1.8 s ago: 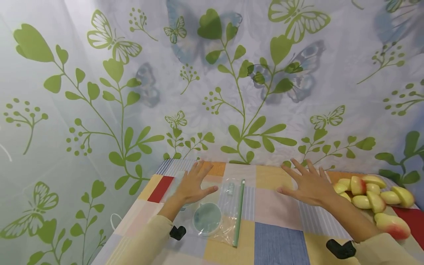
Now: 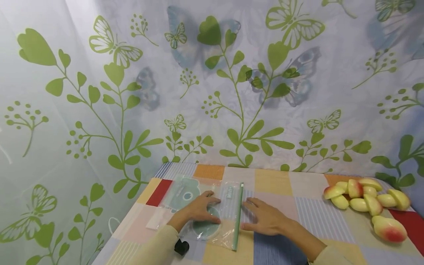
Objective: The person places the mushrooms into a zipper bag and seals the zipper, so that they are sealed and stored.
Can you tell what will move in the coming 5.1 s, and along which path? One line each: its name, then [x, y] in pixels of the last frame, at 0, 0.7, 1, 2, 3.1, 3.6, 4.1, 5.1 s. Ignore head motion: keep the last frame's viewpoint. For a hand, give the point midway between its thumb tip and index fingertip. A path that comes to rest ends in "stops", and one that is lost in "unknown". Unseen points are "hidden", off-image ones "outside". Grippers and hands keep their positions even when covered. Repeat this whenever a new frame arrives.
left hand: [224, 212] [223, 212] [222, 212] [217, 203] [226, 207] [223, 203] [226, 199] [231, 203]
right hand: [245, 213] [241, 221] [241, 222] unknown

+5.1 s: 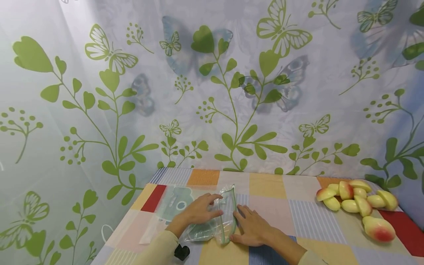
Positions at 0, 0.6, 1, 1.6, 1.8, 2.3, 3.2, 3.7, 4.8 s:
left hand: [226, 206] [226, 207] [221, 207] [221, 207] [221, 205] [226, 215] [227, 219] stops

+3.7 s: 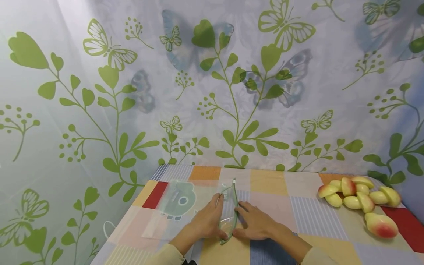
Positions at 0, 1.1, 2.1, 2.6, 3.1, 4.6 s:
right hand: [237, 220] [267, 208] [302, 210] [326, 207] [361, 213] unknown

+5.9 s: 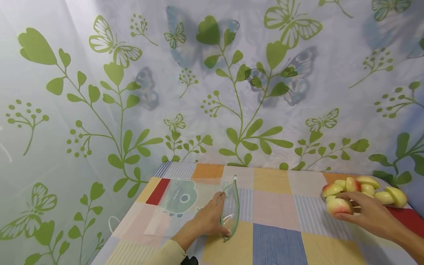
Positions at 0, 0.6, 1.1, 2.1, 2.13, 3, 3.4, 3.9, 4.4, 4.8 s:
yellow mushroom with red-tinged cap: [339, 207] [327, 206] [309, 203] [281, 199] [280, 199] [254, 192] [242, 191] [234, 193] [231, 192] [229, 192]
right hand: [339, 207] [328, 208] [310, 206] [282, 203] [281, 203] [257, 197] [244, 194] [235, 196] stops

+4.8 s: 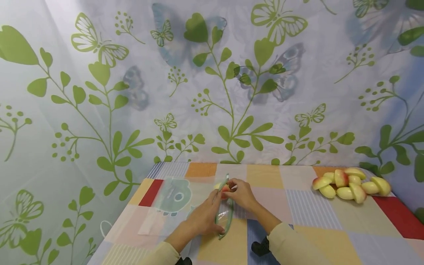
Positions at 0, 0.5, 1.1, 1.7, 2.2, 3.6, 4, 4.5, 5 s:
yellow mushroom with red-tinged cap: [222, 190] [219, 190] [217, 189] [212, 189] stops
right hand: [228, 190] [228, 191] [227, 191] [225, 191] [229, 191] [254, 189] [265, 188] [279, 187] [298, 184]

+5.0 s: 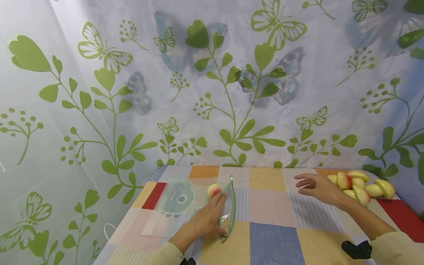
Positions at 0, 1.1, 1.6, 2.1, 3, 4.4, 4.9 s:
pale yellow mushroom: [358, 195] [358, 195] [358, 195] [355, 195] [362, 194] [329, 181] [308, 185]
right hand: [300, 186] [355, 178] [366, 187] [364, 192] [372, 192] [337, 180] [314, 182]

